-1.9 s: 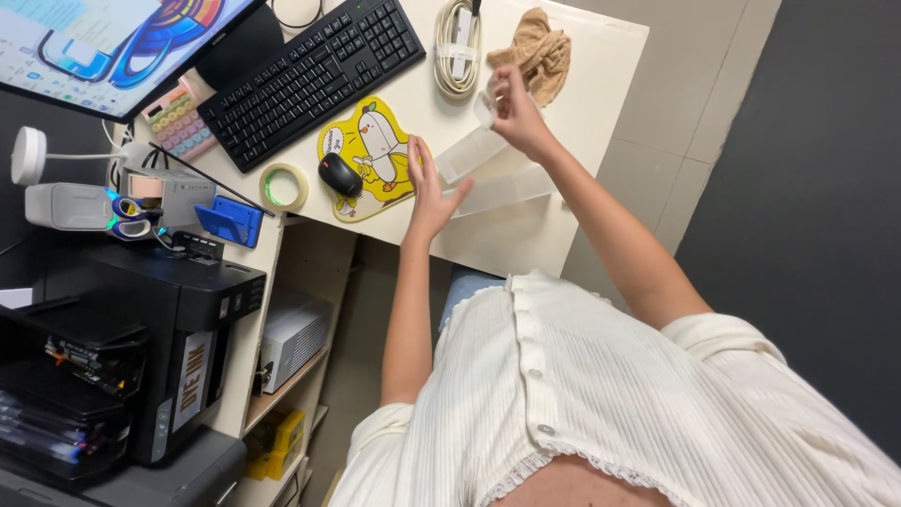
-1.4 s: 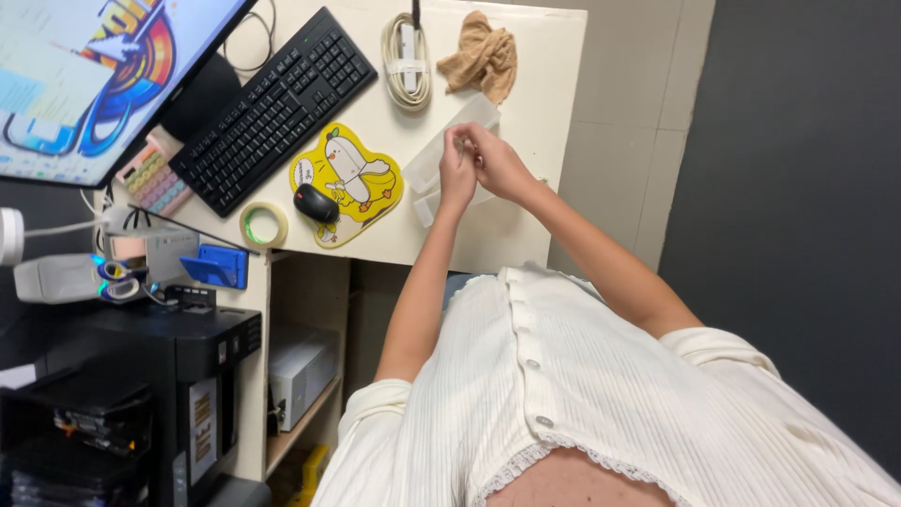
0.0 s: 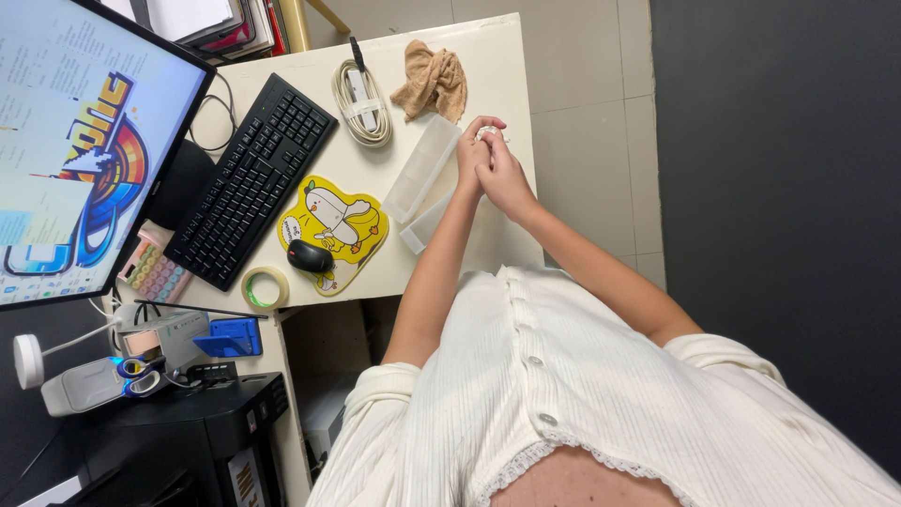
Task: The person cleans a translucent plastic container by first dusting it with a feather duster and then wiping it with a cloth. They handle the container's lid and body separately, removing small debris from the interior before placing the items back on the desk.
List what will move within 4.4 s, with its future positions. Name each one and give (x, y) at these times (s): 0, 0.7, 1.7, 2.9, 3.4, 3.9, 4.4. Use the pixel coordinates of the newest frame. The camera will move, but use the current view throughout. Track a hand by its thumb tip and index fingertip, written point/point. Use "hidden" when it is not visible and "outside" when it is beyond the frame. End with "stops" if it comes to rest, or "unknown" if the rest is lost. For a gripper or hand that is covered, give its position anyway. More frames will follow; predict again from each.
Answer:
crumpled strip of masking tape: (487, 132) (479, 121) (475, 117) hidden (476, 132) (502, 107) (503, 129)
left hand: (488, 145)/(501, 128) (487, 124)/(495, 121) (476, 105)/(490, 107) (445, 109)/(482, 106) (428, 101)/(474, 122) (441, 111)/(499, 103) (489, 136)/(497, 122)
right hand: (482, 163)/(483, 134) (473, 164)/(500, 103) (456, 175)/(465, 119) (469, 116)/(471, 120) (463, 142)/(471, 133) (511, 102)/(507, 95) (512, 124)/(532, 59)

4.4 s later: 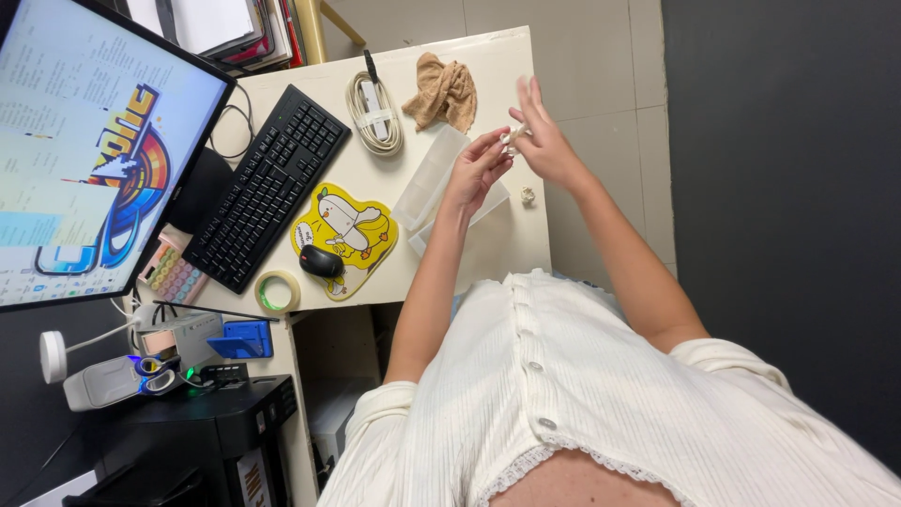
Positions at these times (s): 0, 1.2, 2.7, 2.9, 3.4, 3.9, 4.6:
crumpled strip of masking tape: (512, 138) (517, 137) (517, 178) (519, 170) (524, 152) hidden hidden
small ball of masking tape: (528, 196) (528, 196) (528, 196) (529, 189) (531, 155) hidden hidden
left hand: (499, 145)/(507, 131) (516, 142)/(494, 106) (515, 185)/(521, 180) (515, 179)/(518, 174) (521, 134)/(528, 133) (535, 151)/(546, 135) (541, 134)/(551, 125)
right hand: (521, 133)/(541, 70) (533, 132)/(516, 118) (520, 202)/(523, 186) (526, 190)/(525, 180) (531, 160)/(528, 146) (517, 166)/(528, 117) (588, 160)/(613, 127)

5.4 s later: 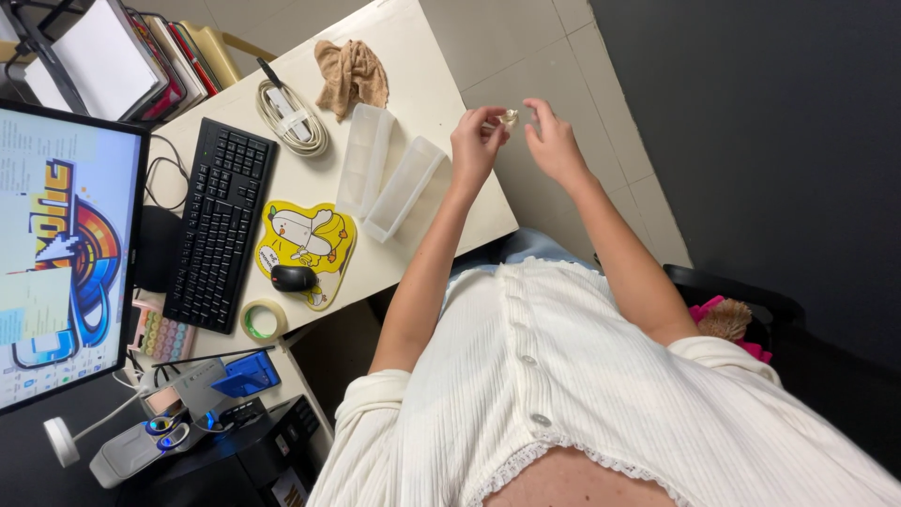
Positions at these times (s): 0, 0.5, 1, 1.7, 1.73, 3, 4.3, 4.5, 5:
translucent plastic container half: (365, 161) (365, 161) (365, 161) (352, 164) (350, 163) (345, 128) (353, 153) (362, 153) (361, 155)
translucent plastic container half: (403, 189) (403, 189) (396, 188) (375, 180) (373, 178) (374, 116) (385, 134) stops
left hand: (500, 124)/(501, 107) (481, 129)/(474, 123) (390, 210)/(378, 198) (389, 221)/(343, 211) (388, 221)/(344, 211) (382, 159)/(373, 160) (386, 183)/(381, 180) (376, 191)/(366, 197) (371, 188)/(355, 176)
right hand: (528, 124)/(530, 97) (504, 137)/(499, 116) (432, 205)/(403, 178) (403, 175)/(375, 135) (403, 174)/(376, 134) (401, 154)/(399, 114) (407, 160)/(404, 131) (412, 160)/(406, 130) (413, 155)/(402, 129)

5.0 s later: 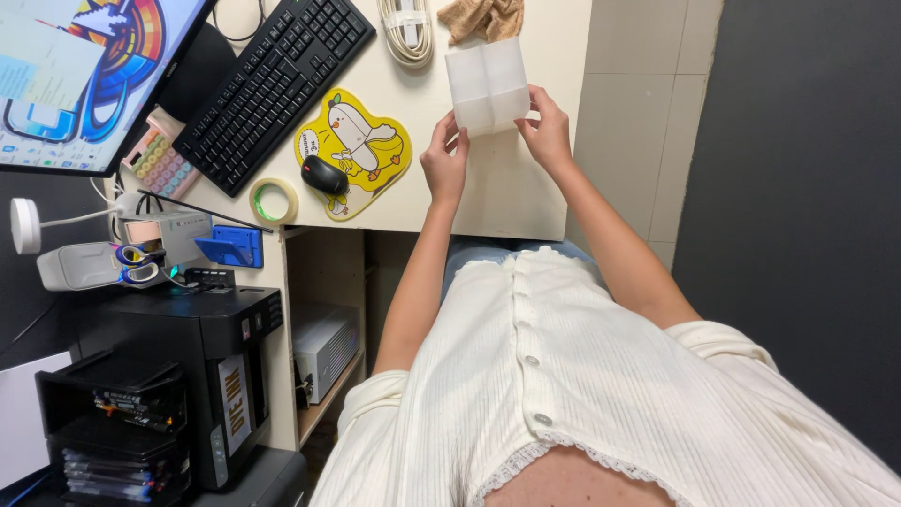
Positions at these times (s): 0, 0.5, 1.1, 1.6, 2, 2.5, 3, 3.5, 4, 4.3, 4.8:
translucent plastic container half: (507, 85) (507, 85) (505, 84) (503, 103) stops
left hand: (466, 129)/(456, 109) (465, 130)/(455, 110) (466, 130)/(454, 107) (451, 150)/(445, 142) (393, 175)/(397, 171) (272, 229)/(271, 222) (244, 226)/(249, 225) (239, 203)/(228, 186) (210, 180)/(239, 154) (256, 157)/(260, 134) (414, 46)/(433, 45)
right hand: (517, 117)/(523, 86) (516, 120)/(525, 93) (518, 126)/(529, 88) (495, 161)/(489, 157) (406, 186)/(403, 181) (274, 229)/(271, 225) (288, 222)/(275, 218) (231, 207)/(231, 186) (245, 140)/(255, 137) (267, 141)/(274, 139) (351, 85)/(370, 46)

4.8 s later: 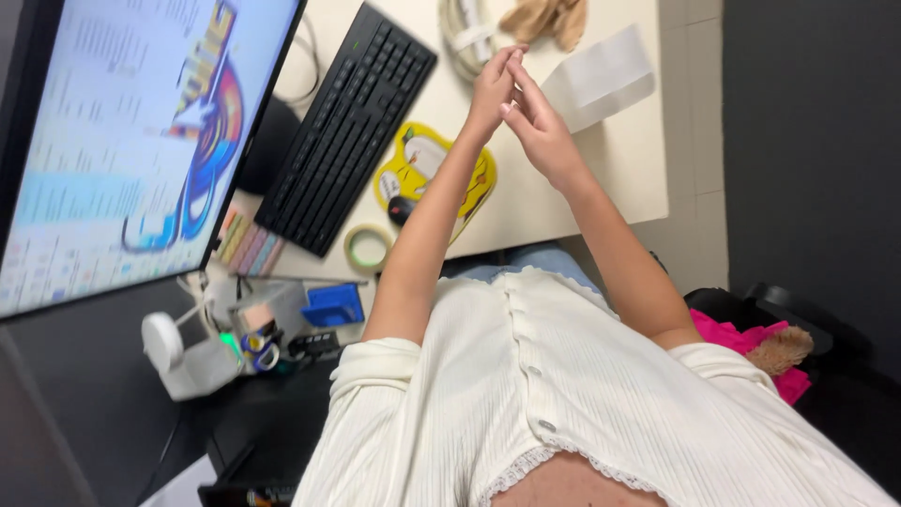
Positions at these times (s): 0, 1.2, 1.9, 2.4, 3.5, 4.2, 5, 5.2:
tan cloth: (546, 20) (546, 60) (459, 180) (460, 191) (470, 154) (458, 166) (450, 134) (451, 129)
left hand: (516, 55)/(527, 50) (582, 7)/outside (416, 179)/(442, 180) (435, 181)/(446, 162) (490, 170)/(469, 156) (440, 150)/(471, 144) (441, 129)/(447, 126) (437, 118)/(443, 119)
right hand: (507, 107)/(512, 63) (560, 62)/(524, 23) (472, 223)/(466, 201) (488, 249)/(478, 244) (507, 170)/(476, 171) (445, 188)/(464, 176) (454, 129)/(453, 97) (466, 143)/(448, 128)

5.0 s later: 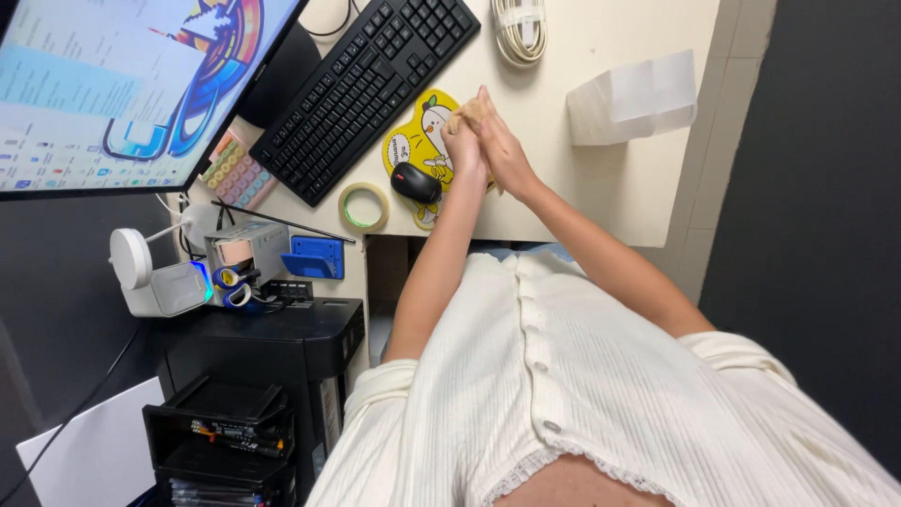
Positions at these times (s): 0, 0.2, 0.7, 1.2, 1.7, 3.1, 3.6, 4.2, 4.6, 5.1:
tan cloth: (472, 115) (474, 111) (480, 117) (486, 122) (496, 109) stops
roll of masking tape: (363, 207) (363, 207) (363, 207) (363, 207) (363, 207) (357, 215) (377, 226) (377, 244) (382, 241) (393, 253)
left hand: (464, 108)/(470, 106) (462, 95)/(468, 97) (488, 106)/(505, 101) (448, 111)/(476, 102) (401, 170)/(404, 163) (305, 238)/(323, 223) (362, 258)/(352, 246) (323, 276)/(330, 260) (325, 280)/(348, 267) (379, 292)/(374, 278)
right hand: (480, 117)/(486, 82) (488, 135)/(473, 114) (486, 107)/(475, 97) (503, 100)/(503, 89) (428, 184)/(425, 175) (373, 247)/(362, 241) (372, 245)/(367, 237) (394, 271)/(380, 268) (394, 261)/(389, 260) (398, 263)/(408, 270)

